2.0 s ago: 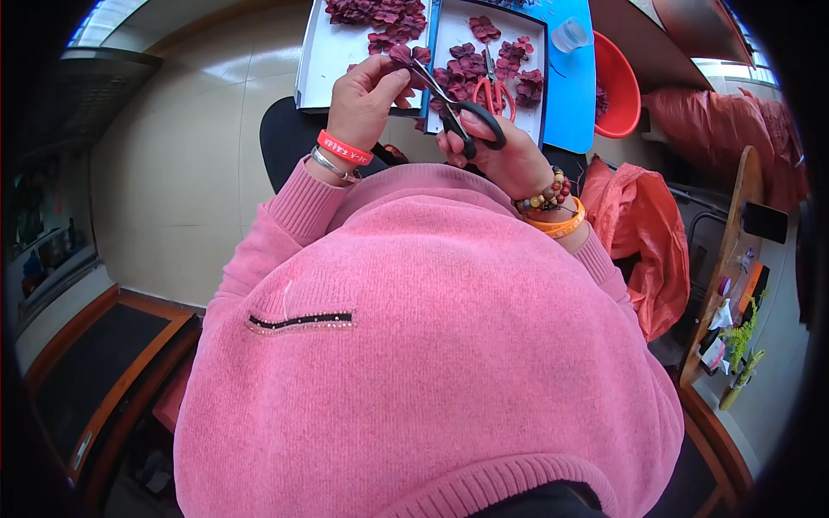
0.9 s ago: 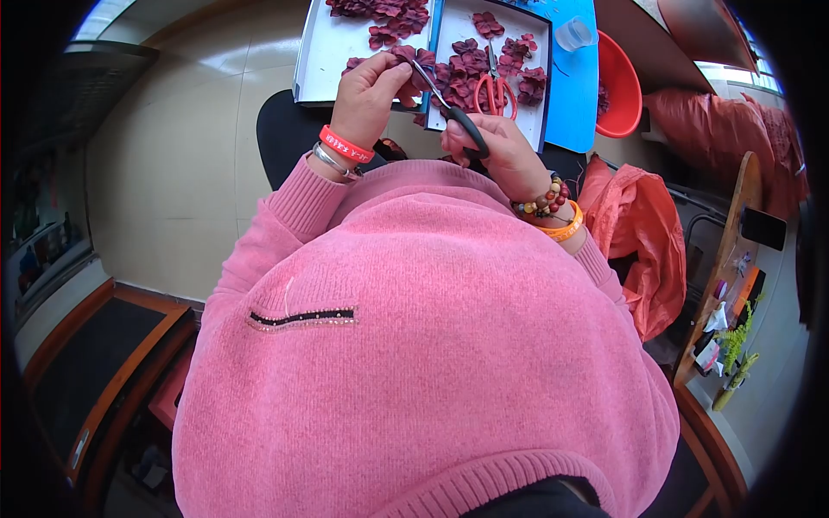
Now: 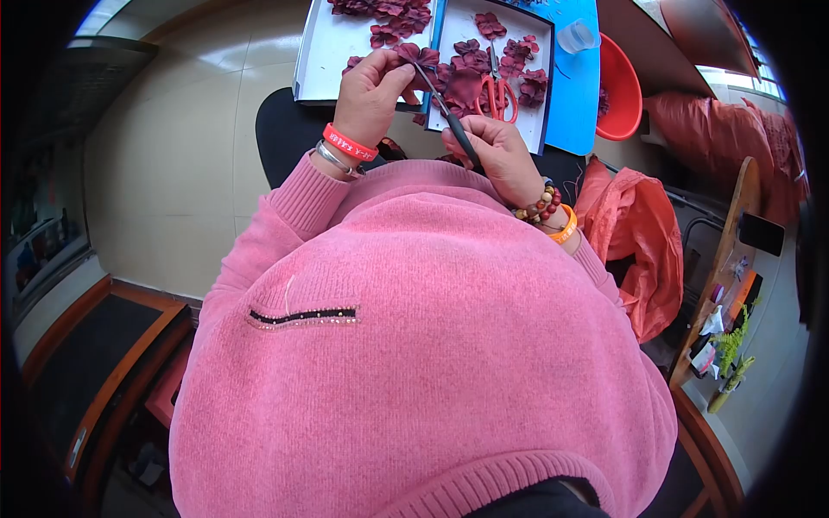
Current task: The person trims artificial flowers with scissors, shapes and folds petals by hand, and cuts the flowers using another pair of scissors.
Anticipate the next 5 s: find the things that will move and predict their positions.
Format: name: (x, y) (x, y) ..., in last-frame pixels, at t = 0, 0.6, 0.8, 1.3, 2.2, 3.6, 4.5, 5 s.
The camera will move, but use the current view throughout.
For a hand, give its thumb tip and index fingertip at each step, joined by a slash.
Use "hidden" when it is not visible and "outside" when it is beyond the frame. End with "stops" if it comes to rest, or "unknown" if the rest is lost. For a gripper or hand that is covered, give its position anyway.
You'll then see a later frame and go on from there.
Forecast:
black-handled scissors: (448, 115) (450, 110) (447, 114) (445, 117) (490, 72) (486, 73) (482, 70) (488, 75)
burgundy artificial flower: (417, 61) (418, 62) (417, 61) (414, 62) (449, 95) (452, 97) (455, 99) hidden
left hand: (409, 68)/(416, 67) (412, 67)/(421, 68) (409, 66)/(419, 69) (408, 70)/(414, 69) (438, 94)/(442, 94) (435, 95)/(454, 81) (442, 99)/(449, 98) (349, 68)/(334, 60)
right hand: (453, 130)/(444, 138) (457, 126)/(448, 139) (451, 132)/(444, 142) (450, 129)/(437, 138) (473, 94)/(464, 90) (466, 94)/(462, 85) (467, 92)/(462, 90) (475, 90)/(475, 93)

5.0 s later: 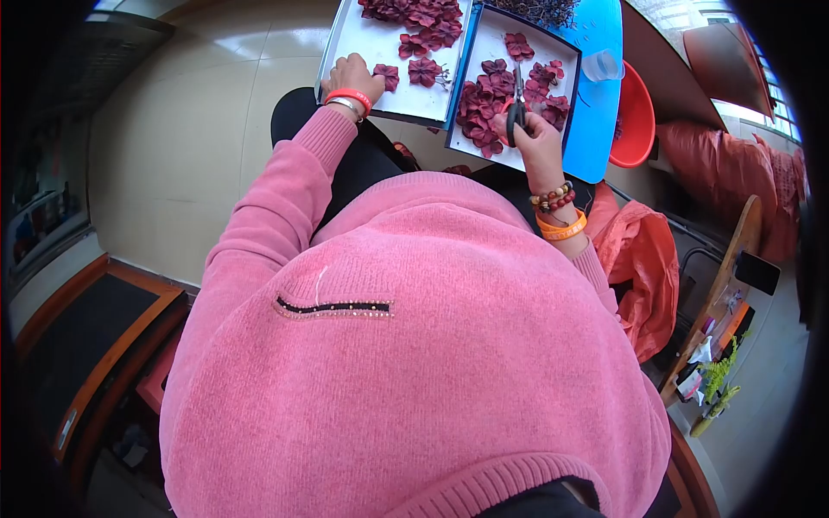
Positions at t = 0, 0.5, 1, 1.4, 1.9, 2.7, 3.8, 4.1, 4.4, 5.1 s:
black-handled scissors: (517, 105) (469, 120) (488, 90) (501, 104) (514, 104) (483, 144) (487, 142) (487, 142) (487, 142) (515, 158)
burgundy artificial flower: (386, 78) (389, 77) (440, 95) (482, 133) (482, 131) (452, 98) (462, 97) (465, 96) (470, 99) (491, 117)
left hand: (375, 77)/(360, 66) (385, 75)/(376, 67) (429, 86)/(426, 75) (459, 121)/(464, 97) (459, 120)/(466, 112) (442, 91)/(446, 86) (448, 98)/(449, 85) (449, 99)/(451, 82) (450, 99)/(453, 83) (472, 130)/(485, 121)
right hand: (502, 118)/(502, 121) (472, 150)/(484, 138) (470, 112)/(466, 105) (486, 126)/(482, 118) (496, 123)/(488, 116) (500, 153)/(476, 186) (507, 151)/(482, 185) (509, 154)/(486, 188) (509, 154)/(487, 188) (564, 178)/(511, 200)

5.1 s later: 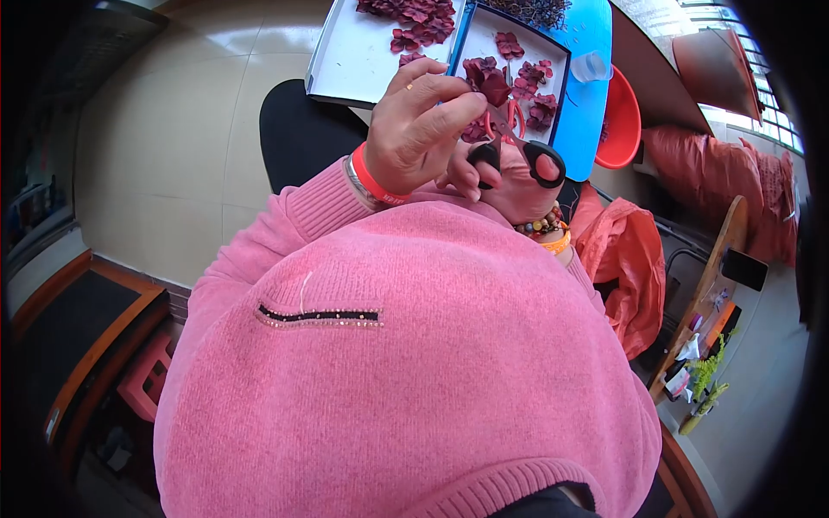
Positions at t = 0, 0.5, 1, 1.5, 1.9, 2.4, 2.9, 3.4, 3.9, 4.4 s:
black-handled scissors: (508, 141) (489, 133) (483, 128) (457, 123) (454, 125) stops
burgundy artificial flower: (490, 85) (449, 82) (443, 71) (426, 71) stops
left hand: (466, 110)/(480, 100) (452, 98)/(450, 68) (450, 97)/(427, 45) (429, 76)/(437, 80) (426, 76)/(435, 80) (422, 73)/(431, 79) stops
right hand: (557, 160)/(503, 184) (532, 159)/(484, 180) (522, 150)/(475, 172) (469, 135)/(455, 165) (460, 141)/(450, 164) (451, 145)/(444, 159) (445, 149)/(439, 156) (456, 139)/(449, 161) (449, 137)/(446, 163) (448, 138)/(448, 166)

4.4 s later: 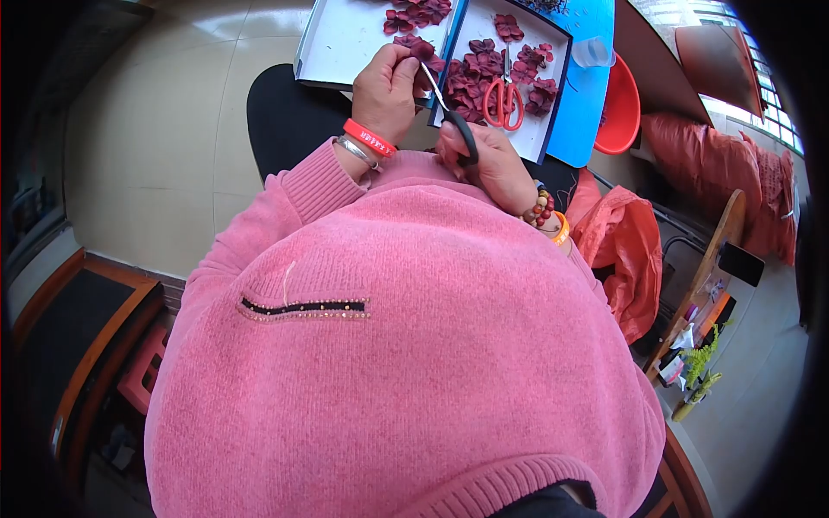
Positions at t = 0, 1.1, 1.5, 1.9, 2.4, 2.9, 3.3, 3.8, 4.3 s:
black-handled scissors: (448, 113) (521, 120) (515, 131) (524, 137) (504, 129) (488, 74) (481, 76) (451, 103) (451, 101)
burgundy artificial flower: (420, 56) (473, 67) hidden hidden hidden hidden hidden hidden hidden
burgundy artificial flower: (399, 21) (399, 21) (399, 21) (399, 21) (382, 37) (451, 93) (451, 88) (415, 51) (419, 49)
left hand: (416, 60)/(422, 61) (469, 65)/(466, 62) (384, 28)/(381, 22) (403, 51)/(394, 29) (390, 43)/(371, 27) (448, 105)/(449, 78) (435, 89)/(438, 92) (406, 55)/(414, 56) (413, 55)/(419, 58)
right hand: (447, 127)/(446, 156) (513, 132)/(499, 137) (499, 150)/(498, 150) (509, 149)/(501, 150) (498, 141)/(489, 151) (472, 92)/(466, 89) (465, 93)/(458, 90) (461, 114)/(451, 149) (466, 113)/(453, 144)

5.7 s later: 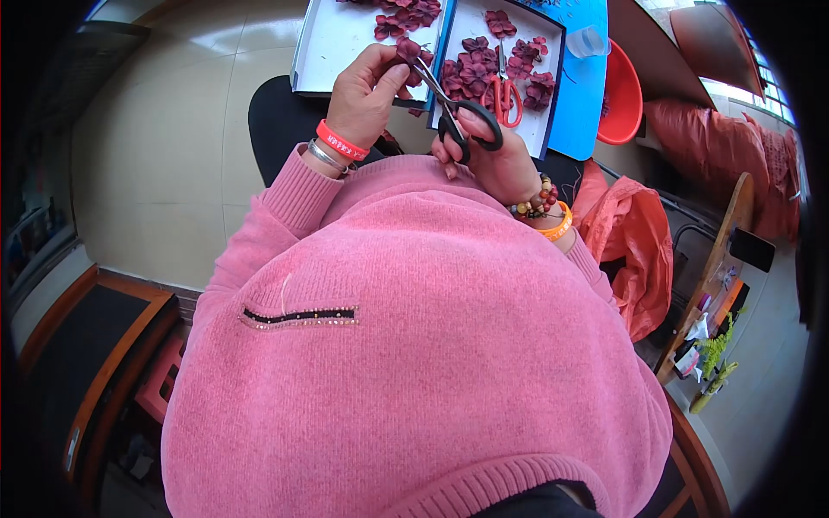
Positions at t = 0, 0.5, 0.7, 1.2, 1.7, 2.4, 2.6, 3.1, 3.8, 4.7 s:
black-handled scissors: (451, 106) (447, 106) (445, 106) (447, 107) (443, 99) (432, 111) (434, 111) (437, 111) (438, 113) (454, 112)
right hand: (469, 111)/(453, 140) (465, 114)/(452, 144) (464, 115)/(450, 145) (469, 106)/(447, 133) (464, 104)/(444, 129) (429, 135)/(429, 141) (435, 129)/(431, 145) (439, 125)/(439, 151) (433, 134)/(434, 144) (470, 121)/(473, 156)

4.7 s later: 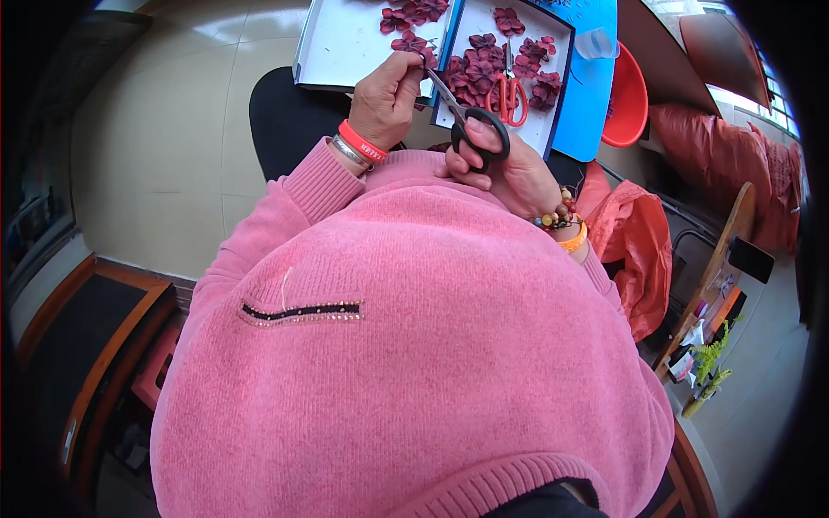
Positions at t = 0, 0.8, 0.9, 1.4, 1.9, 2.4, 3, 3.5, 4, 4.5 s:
black-handled scissors: (461, 113) (442, 107) (442, 108) (450, 114) (501, 108) (507, 90) (492, 99) (498, 97) (499, 95) (489, 120)
burgundy artificial flower: (416, 53) (415, 53) (415, 54) (414, 61) (416, 49) (453, 94) (460, 117) (463, 113) (462, 105) (443, 85)
left hand: (418, 71)/(421, 65) (420, 66)/(424, 65) (419, 65)/(426, 66) (400, 74)/(413, 60) (413, 59)/(423, 64) (445, 97)/(454, 105) (437, 107)/(455, 108) (443, 110)/(467, 102) (447, 112)/(460, 102) (436, 94)/(440, 89)
right hand: (477, 123)/(478, 158) (438, 121)/(446, 155) (434, 121)/(447, 155) (458, 126)/(462, 153) (513, 124)/(489, 153) (483, 112)/(476, 103) (475, 125)/(464, 122) (479, 124)/(471, 118) (477, 119)/(473, 115) (495, 132)/(480, 164)

